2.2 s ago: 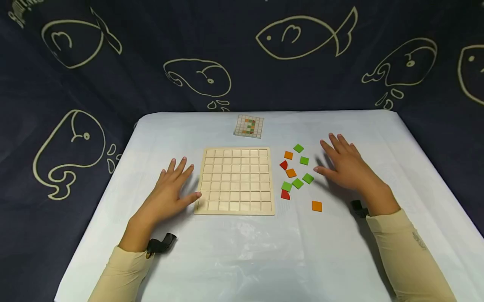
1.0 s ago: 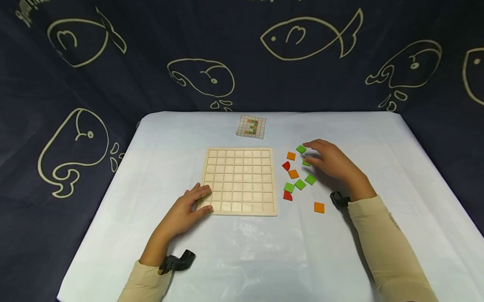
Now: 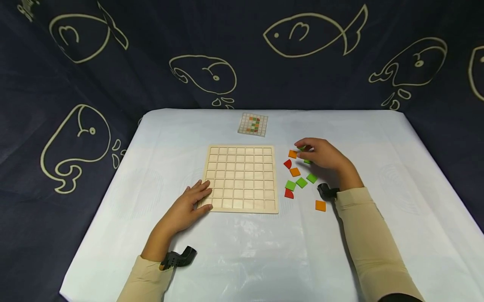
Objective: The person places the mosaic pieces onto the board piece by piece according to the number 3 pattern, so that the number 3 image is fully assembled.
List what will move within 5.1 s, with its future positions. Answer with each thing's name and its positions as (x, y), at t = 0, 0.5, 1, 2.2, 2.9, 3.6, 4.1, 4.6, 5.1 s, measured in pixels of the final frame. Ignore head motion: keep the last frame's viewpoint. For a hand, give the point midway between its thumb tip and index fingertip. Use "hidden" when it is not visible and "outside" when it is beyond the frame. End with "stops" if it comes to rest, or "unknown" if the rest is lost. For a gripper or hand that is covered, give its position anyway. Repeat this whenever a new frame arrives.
orange square tile: (293, 154) (293, 154) (293, 154) (293, 153) (293, 154) (293, 151) (289, 149) (280, 148) (273, 148)
right hand: (298, 151) (296, 151) (295, 152) (294, 154) (295, 153) (295, 151) (291, 150) (281, 148) (274, 148)

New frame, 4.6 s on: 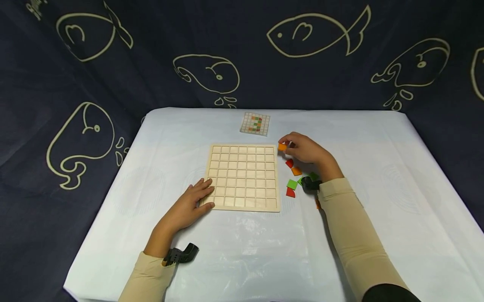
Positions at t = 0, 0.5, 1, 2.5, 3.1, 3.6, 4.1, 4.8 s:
orange square tile: (282, 147) (275, 148) (268, 148) (250, 150) (241, 151) (235, 151) (233, 154) (233, 156)
right hand: (283, 147) (276, 147) (269, 148) (250, 150) (240, 151) (234, 151) (232, 155) (232, 157)

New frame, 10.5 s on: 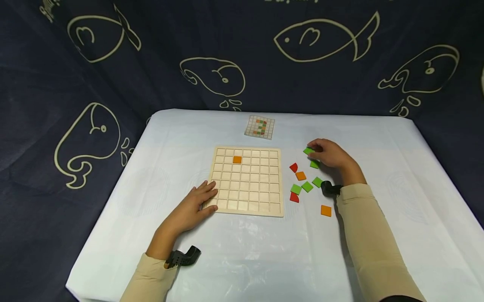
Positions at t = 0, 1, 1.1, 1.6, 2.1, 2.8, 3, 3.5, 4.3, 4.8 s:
green square tile: (309, 151) (309, 152) (309, 151) (309, 152) (309, 152) (307, 150) (304, 149) (294, 145) (278, 145) (269, 149)
right hand: (310, 151) (310, 152) (310, 152) (311, 153) (311, 152) (309, 151) (307, 149) (296, 146) (279, 145) (270, 148)

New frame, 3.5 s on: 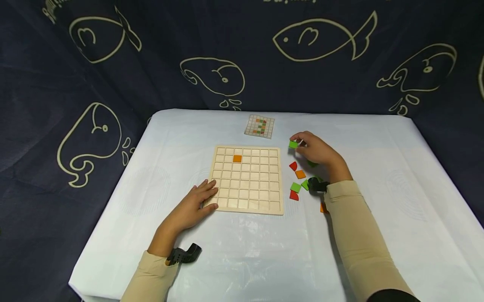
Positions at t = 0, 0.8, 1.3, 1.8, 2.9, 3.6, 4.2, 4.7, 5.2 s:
green square tile: (293, 144) (277, 144) (269, 148) (261, 151) (248, 156) stops
right hand: (295, 145) (278, 144) (270, 147) (262, 150) (247, 156) stops

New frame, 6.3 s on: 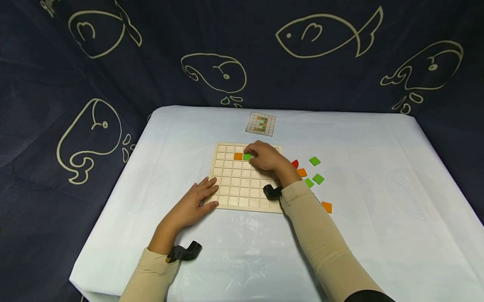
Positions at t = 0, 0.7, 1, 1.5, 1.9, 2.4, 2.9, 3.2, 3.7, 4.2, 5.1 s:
right hand: (247, 157) (249, 155) (257, 153) (278, 152) (292, 157) (297, 162) (296, 165) stops

